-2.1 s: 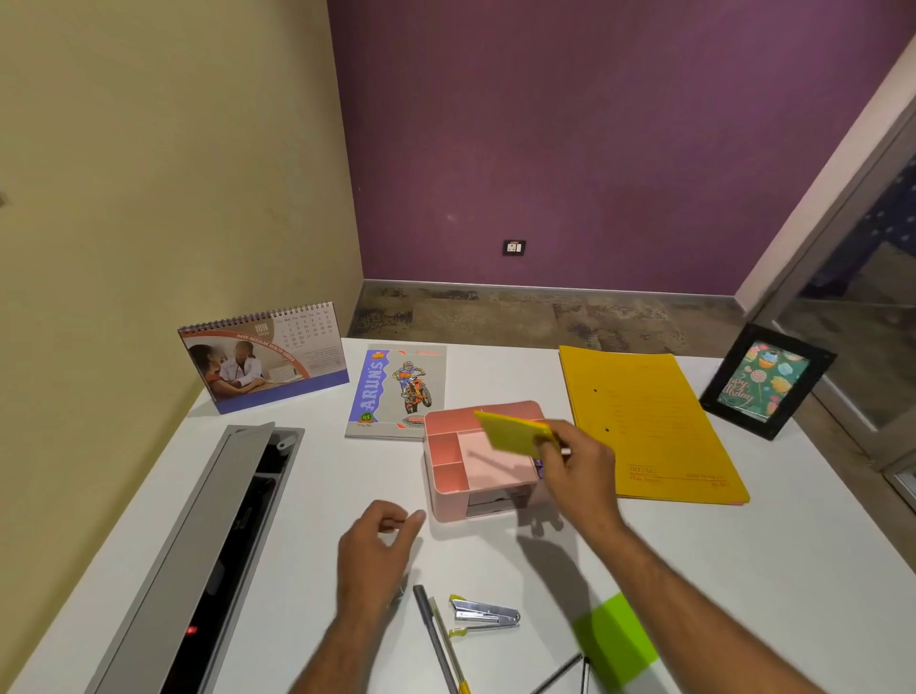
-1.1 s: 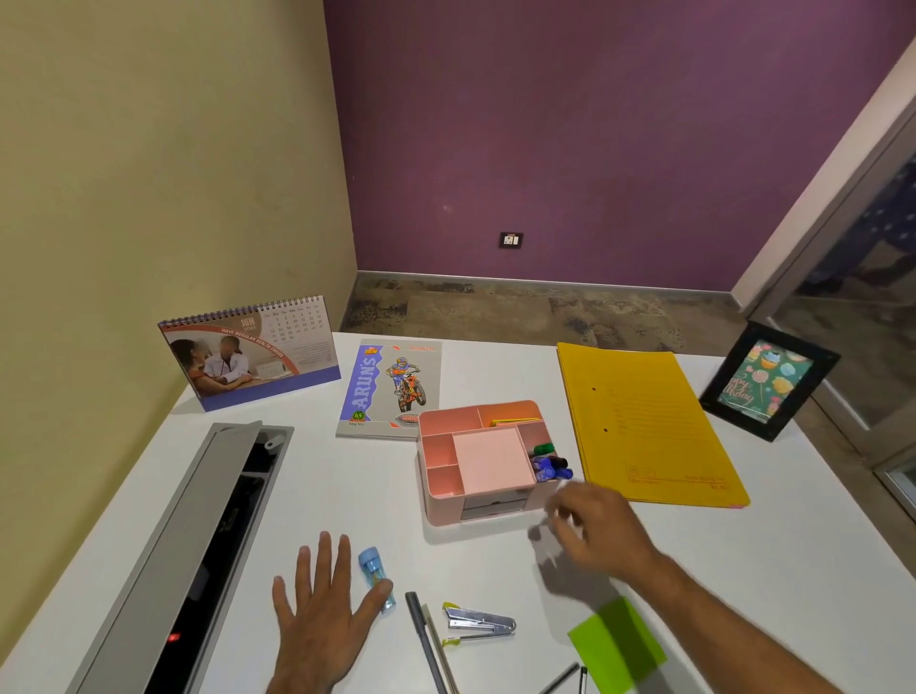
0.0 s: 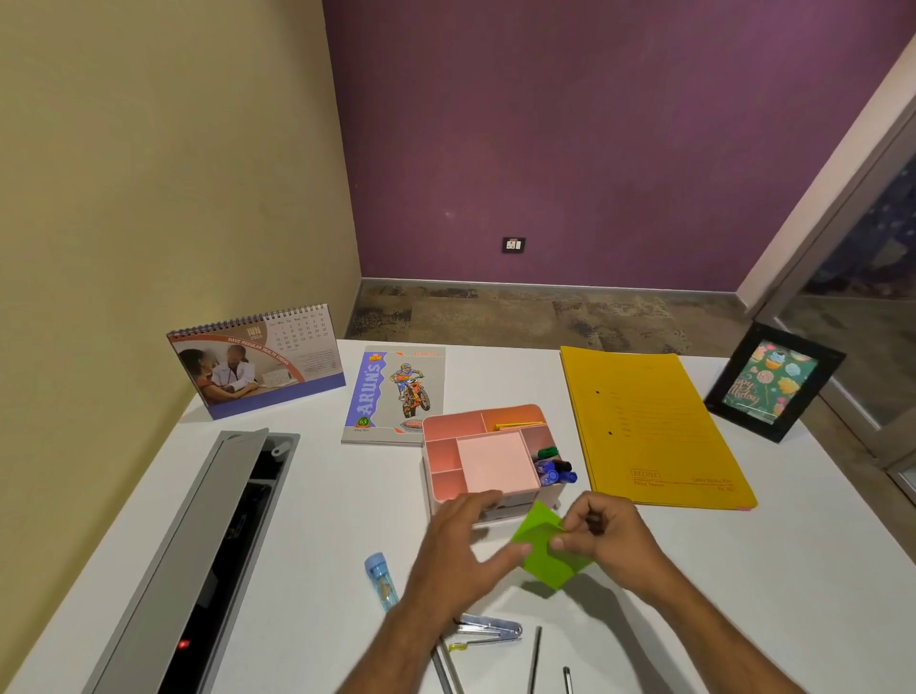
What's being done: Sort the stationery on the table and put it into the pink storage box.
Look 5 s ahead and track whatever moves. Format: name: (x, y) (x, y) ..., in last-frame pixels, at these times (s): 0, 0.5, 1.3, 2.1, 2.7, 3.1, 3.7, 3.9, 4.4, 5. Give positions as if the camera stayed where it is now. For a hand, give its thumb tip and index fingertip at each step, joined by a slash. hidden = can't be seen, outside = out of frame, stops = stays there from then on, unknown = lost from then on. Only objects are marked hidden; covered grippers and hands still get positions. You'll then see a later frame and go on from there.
green sticky note pad: (550, 545) (522, 434) (522, 415) (493, 428) stops
small silver and yellow stapler: (487, 630) (487, 630) (487, 630) (487, 630) (475, 615) (466, 520) (425, 422) (438, 431) (435, 450) (437, 450)
blue glue stick: (382, 581) (382, 581) (382, 581) (382, 581) (382, 581) (382, 581) (382, 581) (382, 581) (405, 571) (485, 479)
left hand: (526, 544)/(508, 497) (498, 429)/(513, 416) (504, 428)/(512, 409) (489, 435)/(485, 426) (357, 543)/(359, 551) (426, 518)/(427, 497) (452, 448)/(428, 413) (458, 457)/(442, 423) (457, 469)/(435, 436) (473, 471)/(464, 453)
right hand: (552, 552)/(568, 540) (559, 578)/(565, 570) (557, 574)/(570, 554) (546, 584)/(550, 568) (482, 638)/(468, 581) (458, 546)/(479, 502) (403, 645)/(393, 604) (400, 667)/(389, 629) (412, 610)/(396, 594) (489, 509)/(500, 484)

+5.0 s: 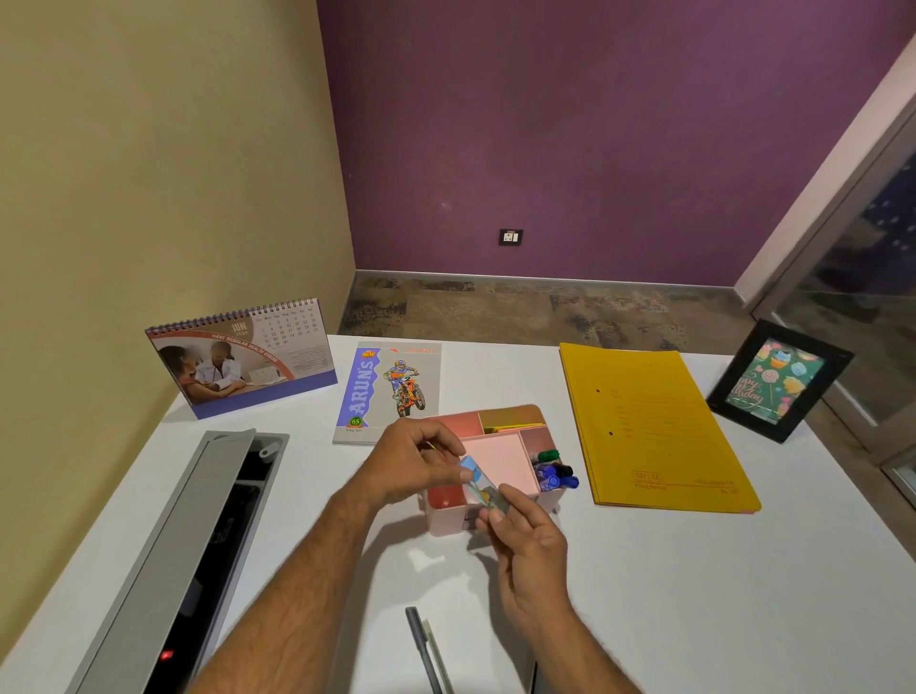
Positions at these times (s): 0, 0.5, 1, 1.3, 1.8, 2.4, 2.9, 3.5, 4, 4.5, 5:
blue glue stick: (482, 485) (445, 453) (442, 479) (443, 491) (442, 496) stops
grey pen: (425, 654) (425, 654) (425, 654) (430, 641) (470, 580) (478, 511) (437, 416) (430, 424) (423, 432) hidden hidden
pen with yellow cap: (439, 661) (439, 661) (439, 661) (439, 661) (439, 661) (439, 661) (439, 661) (486, 585) (521, 467) (438, 382) (444, 413)
dark pencil: (534, 680) (534, 680) (534, 680) (534, 680) (534, 680) (534, 680) (534, 680) (534, 680) (534, 680) (520, 679) (507, 679)
left hand: (470, 478)/(461, 459) (444, 453)/(446, 430) (448, 488)/(445, 473) (453, 494)/(444, 482) (441, 522)/(466, 504) (460, 499)/(459, 478) (431, 403)/(430, 385) (439, 432)/(451, 417) (510, 475)/(532, 455) (442, 386)/(434, 377) (441, 412)/(437, 411)
right hand: (487, 517)/(499, 491) (449, 595)/(467, 589) (432, 685)/(450, 671) (439, 673)/(455, 658) (481, 598)/(471, 606) (488, 543)/(494, 528) (470, 678)/(476, 669) (483, 585)/(481, 586) (504, 470)/(516, 473) outside/(519, 681) (511, 666)/(522, 672)

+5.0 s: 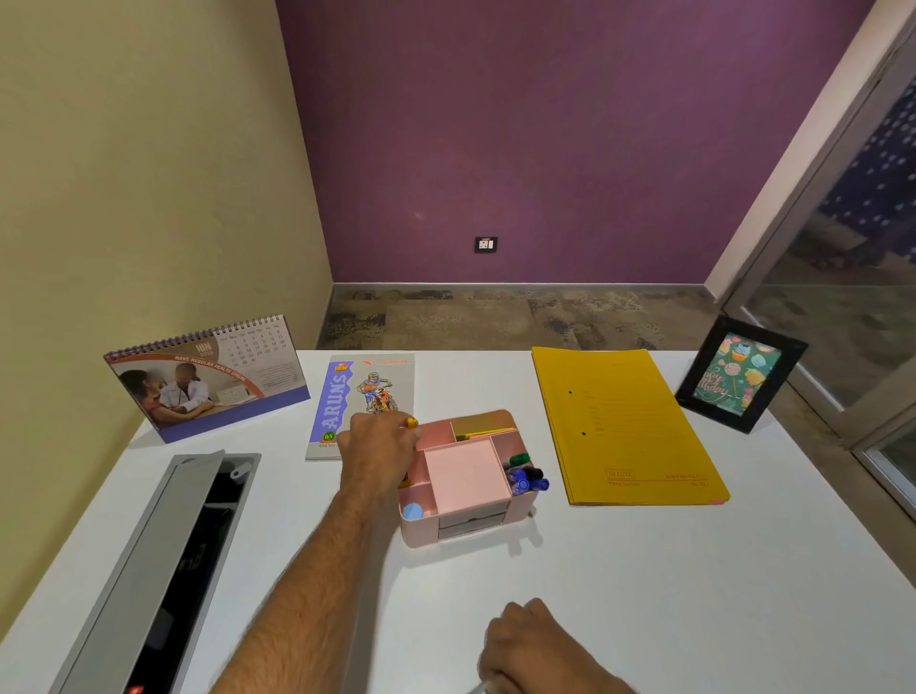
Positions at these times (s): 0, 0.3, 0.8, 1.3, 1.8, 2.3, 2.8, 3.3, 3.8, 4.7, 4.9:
dark pencil: (482, 687) (471, 565) (477, 478) (417, 412) (415, 434) hidden hidden hidden hidden (398, 437) (398, 437)
dark pencil: (545, 693) (545, 693) (545, 693) (545, 693) (548, 693) (518, 637) (485, 484) (450, 438) (423, 441) (408, 441) (408, 441)
left hand: (411, 422)/(408, 422) (412, 433)/(407, 421) (476, 450)/(473, 445) (409, 386)/(407, 383) (414, 411)/(408, 408) (415, 410)/(402, 398) (478, 451)/(473, 447) (440, 425)/(435, 412) (418, 431)/(426, 427) (382, 460)/(371, 454) (407, 477)/(401, 467)
right hand: (489, 674)/(500, 679) (491, 574)/(486, 578) (487, 503)/(488, 492) (523, 676)/(552, 642) (542, 671)/(544, 647) (536, 597)/(540, 591) (505, 513)/(503, 508) (488, 564)/(489, 562) (478, 660)/(490, 581) (562, 520)/(555, 510) (563, 482)/(547, 473)

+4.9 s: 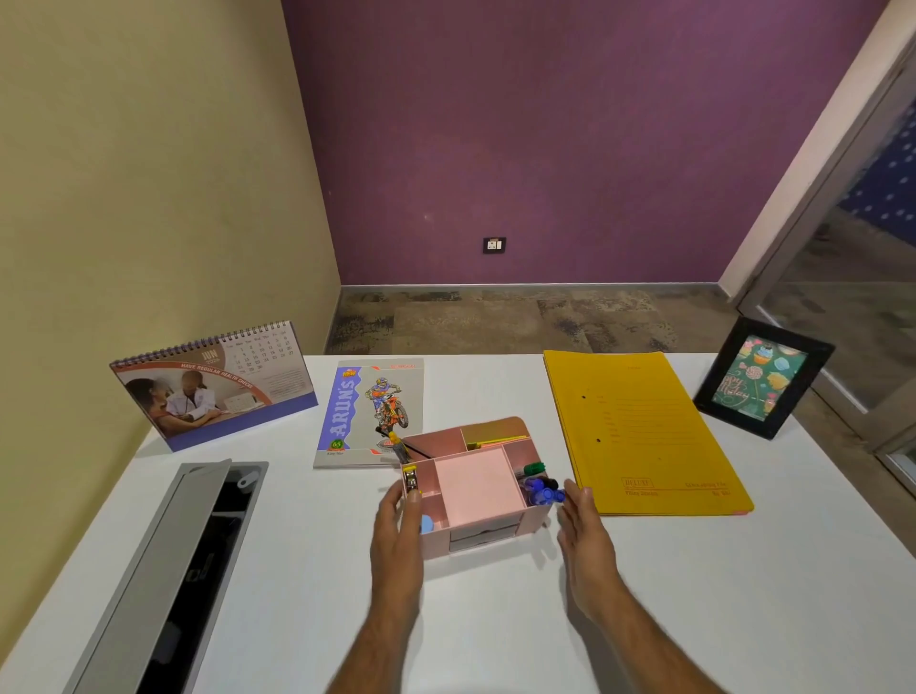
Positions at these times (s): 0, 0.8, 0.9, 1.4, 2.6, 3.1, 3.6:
yellow sticky note pad: (502, 439) (529, 417) (537, 410) (556, 409) (532, 365) stops
green sticky note pad: (472, 445) (499, 418) (508, 410) (526, 410) (507, 365) stops
small silver and yellow stapler: (411, 479) (436, 441) (445, 430) (466, 432) (454, 381) stops
blue glue stick: (426, 524) (446, 483) (454, 471) (478, 467) (461, 414) stops
grey pen: (415, 449) (439, 415) (444, 401) (465, 405) (455, 362) stops
pen with yellow cap: (398, 445) (428, 407) (438, 394) (458, 395) (446, 352) stops
dark pencil: (408, 446) (434, 411) (441, 398) (462, 401) (451, 358) stops
dark pencil: (418, 451) (443, 418) (450, 407) (470, 409) (459, 365) stops
pink storage box: (477, 486) (496, 458) (507, 451) (526, 451) (506, 396) stops
yellow notebook: hidden (373, 453) (373, 453) (373, 453) (373, 453) (393, 447) (378, 456)
left hand: (417, 489)/(411, 478) (434, 467)/(429, 436) (444, 458)/(437, 427) (463, 454)/(456, 426) (449, 393)/(446, 383) (380, 433)/(339, 423) (349, 451)/(333, 442)
right hand: (579, 494)/(562, 483) (572, 477)/(563, 461) (577, 469)/(570, 455) (600, 465)/(588, 452) (580, 423)/(571, 415) (408, 462)/(416, 425) (408, 460)/(413, 439)

